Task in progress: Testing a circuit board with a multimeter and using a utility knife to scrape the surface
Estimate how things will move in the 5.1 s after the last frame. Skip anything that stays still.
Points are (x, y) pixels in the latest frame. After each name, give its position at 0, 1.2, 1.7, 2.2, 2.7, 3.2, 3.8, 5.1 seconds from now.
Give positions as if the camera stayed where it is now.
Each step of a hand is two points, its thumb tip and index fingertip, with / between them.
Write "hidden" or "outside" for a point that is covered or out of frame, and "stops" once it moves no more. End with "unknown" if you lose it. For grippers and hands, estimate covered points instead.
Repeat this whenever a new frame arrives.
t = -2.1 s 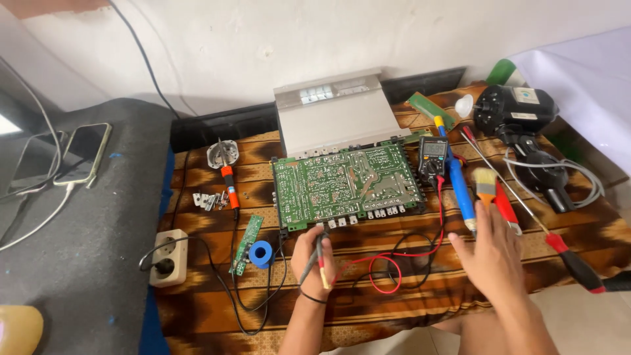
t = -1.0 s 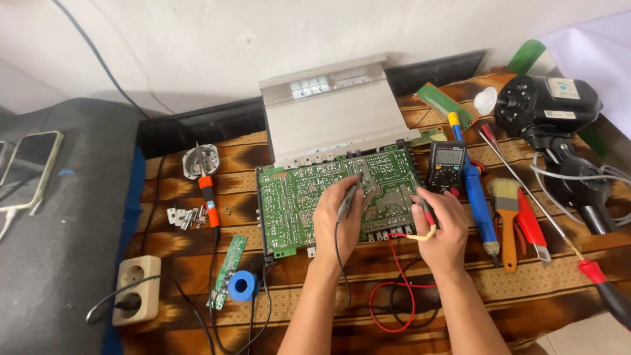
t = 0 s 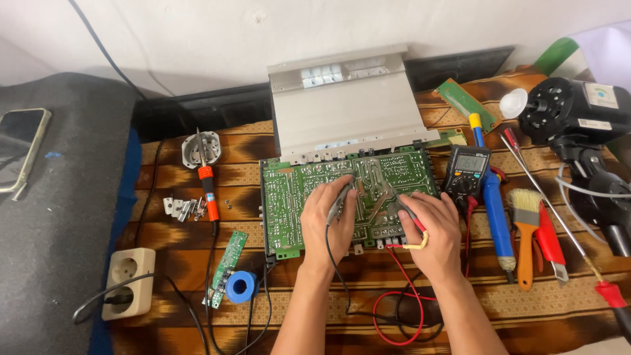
black multimeter probe: (337, 202) (326, 196) (335, 196) (334, 196) (333, 197) (333, 196) (335, 196) (340, 197)
red multimeter probe: (413, 216) (413, 216) (415, 209) (400, 213) (396, 212) (396, 211) (395, 213) (399, 211)
left hand: (353, 190)/(351, 179) (342, 185)/(340, 180) (353, 187)/(350, 184) (348, 188)/(347, 188) (348, 189)/(347, 191) (349, 189)/(348, 191) (351, 189)/(349, 189) (357, 189)/(353, 185)
right hand: (399, 212)/(400, 199) (399, 213)/(401, 199) (397, 199)/(395, 189) (382, 206)/(380, 199) (380, 205)/(377, 198) (380, 204)/(378, 197) (376, 206)/(374, 198) (382, 203)/(379, 194)

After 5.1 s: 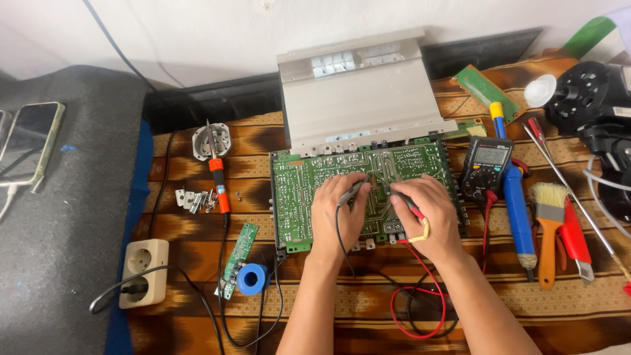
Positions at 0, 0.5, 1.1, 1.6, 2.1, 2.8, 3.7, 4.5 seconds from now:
red multimeter probe: (412, 206) (410, 204) (409, 203) (402, 209) (395, 219) (439, 210) (436, 205) (422, 211)
right hand: (394, 197)/(391, 188) (394, 194)/(392, 184) (393, 196)/(391, 184) (385, 201)/(391, 185) (378, 206)/(384, 195) (422, 193)/(423, 192) (423, 190)/(420, 186) (414, 195)/(413, 193)

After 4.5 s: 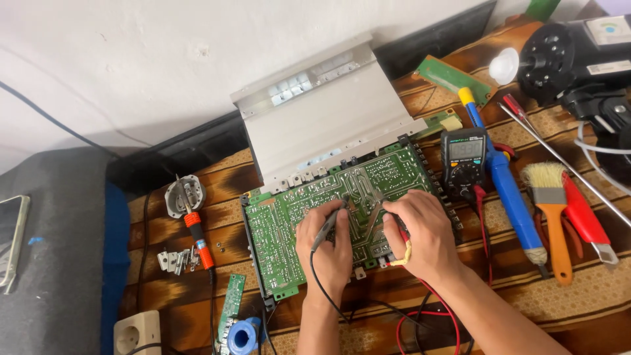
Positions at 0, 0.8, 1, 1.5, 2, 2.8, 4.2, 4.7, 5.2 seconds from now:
black multimeter probe: (326, 227) (337, 229) (337, 229) (334, 228) (334, 227) (335, 227) (336, 226) (322, 228) (303, 226)
red multimeter probe: (400, 229) (398, 229) (397, 229) (396, 229) (412, 217) (422, 186) (418, 188) (386, 220) (380, 214)
left hand: (343, 212)/(341, 206) (352, 214)/(353, 204) (351, 215)/(353, 205) (352, 215)/(350, 203) (350, 214)/(349, 204) (350, 214)/(348, 204) (350, 212)/(347, 203) (333, 210)/(328, 200) (309, 209)/(301, 196)
right hand: (388, 213)/(387, 211) (386, 216)/(385, 211) (385, 217)/(385, 212) (381, 217)/(378, 209) (392, 204)/(392, 199) (412, 183)/(414, 163) (408, 181)/(404, 167) (371, 215)/(362, 207) (370, 212)/(362, 198)

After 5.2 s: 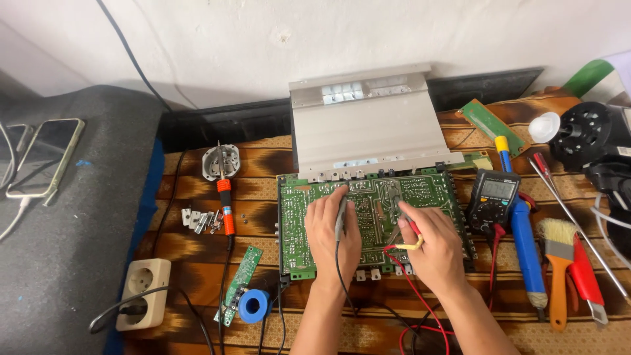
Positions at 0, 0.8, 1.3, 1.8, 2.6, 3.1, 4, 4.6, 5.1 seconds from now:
black multimeter probe: (341, 216) (349, 219) (351, 219) (352, 219) stops
left hand: (351, 202)/(347, 189) (360, 207)/(358, 197) stops
right hand: (402, 220)/(399, 206) (393, 230)/(391, 208) stops

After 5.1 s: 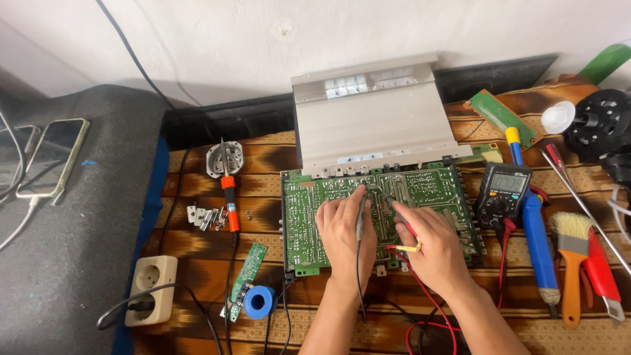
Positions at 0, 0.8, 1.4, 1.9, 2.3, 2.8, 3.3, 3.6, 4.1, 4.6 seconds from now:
red multimeter probe: (408, 226) (409, 225) (413, 226) (399, 207) stops
right hand: (400, 227)/(394, 204) (399, 226)/(394, 202) (404, 223)/(395, 199) (385, 198)/(377, 189) stops

